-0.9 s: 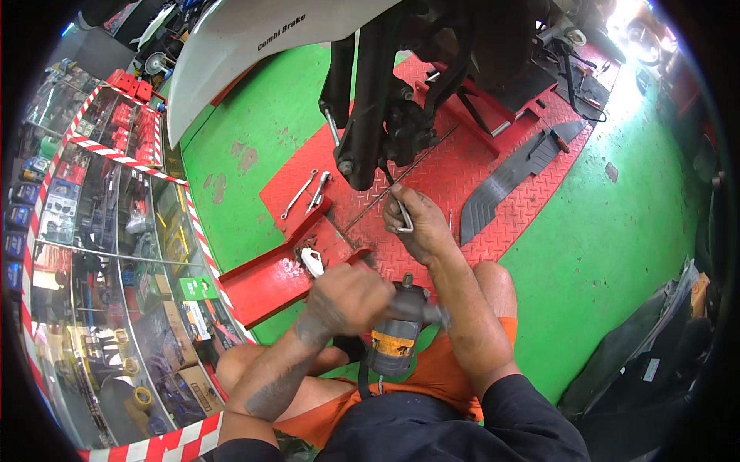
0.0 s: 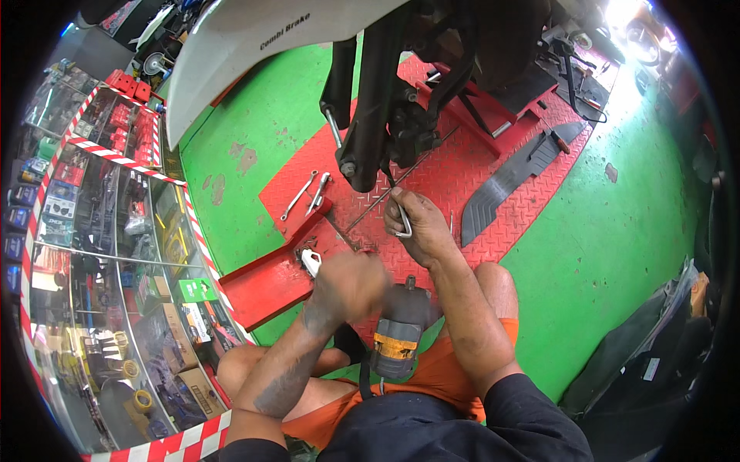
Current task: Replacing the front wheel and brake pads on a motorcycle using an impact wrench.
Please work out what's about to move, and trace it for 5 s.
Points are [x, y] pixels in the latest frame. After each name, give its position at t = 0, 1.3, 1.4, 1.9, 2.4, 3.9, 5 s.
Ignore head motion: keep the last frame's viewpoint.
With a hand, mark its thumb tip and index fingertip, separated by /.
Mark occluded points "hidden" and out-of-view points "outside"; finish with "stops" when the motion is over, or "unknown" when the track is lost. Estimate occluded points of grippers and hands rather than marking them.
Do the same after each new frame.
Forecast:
long steel socket extension: [405, 305] [371, 289] [350, 286] [376, 238] [392, 236] [369, 287] [399, 258]
hex key with black piece: [401, 211] [405, 206] [404, 206] [398, 208] [396, 212] [414, 232] [487, 307]
left hand: [398, 297]/[380, 289] [361, 295]/[352, 281] [336, 304]/[328, 290] [376, 255]/[358, 242] [397, 250]/[369, 244] [366, 300]/[370, 280] [399, 255]/[388, 243]
right hand: [394, 189]/[400, 209] [399, 187]/[404, 207] [399, 186]/[402, 207] [394, 184]/[396, 206] [392, 187]/[390, 206] [426, 211]/[407, 232] [476, 304]/[465, 298]

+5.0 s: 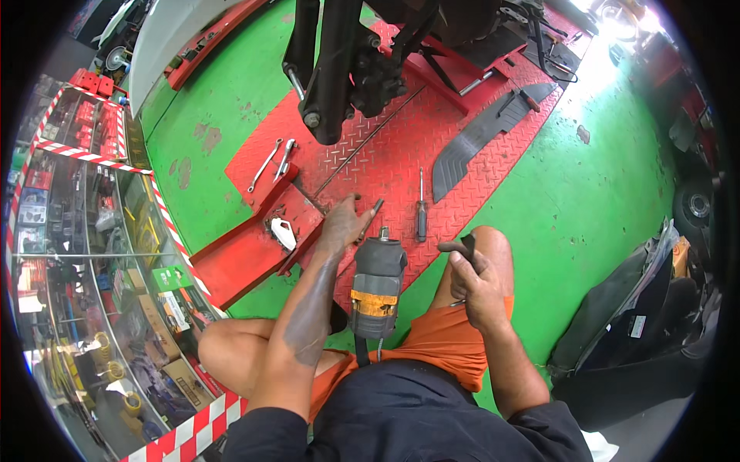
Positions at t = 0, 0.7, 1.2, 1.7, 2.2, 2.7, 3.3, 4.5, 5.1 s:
grey and orange impact wrench: [377, 289] [439, 298] [504, 255] [529, 256] hidden hidden hidden hidden hidden
hex key with black piece: [467, 256] [503, 281] [559, 237] [645, 305] hidden hidden hidden hidden hidden
left hand: [370, 214]/[358, 204] [446, 319]/[431, 243] [504, 273]/[502, 223] [536, 267]/[529, 230] unknown
right hand: [455, 254]/[443, 249] [514, 278]/[505, 259] [556, 243]/[561, 232] [655, 305]/[644, 290] unknown

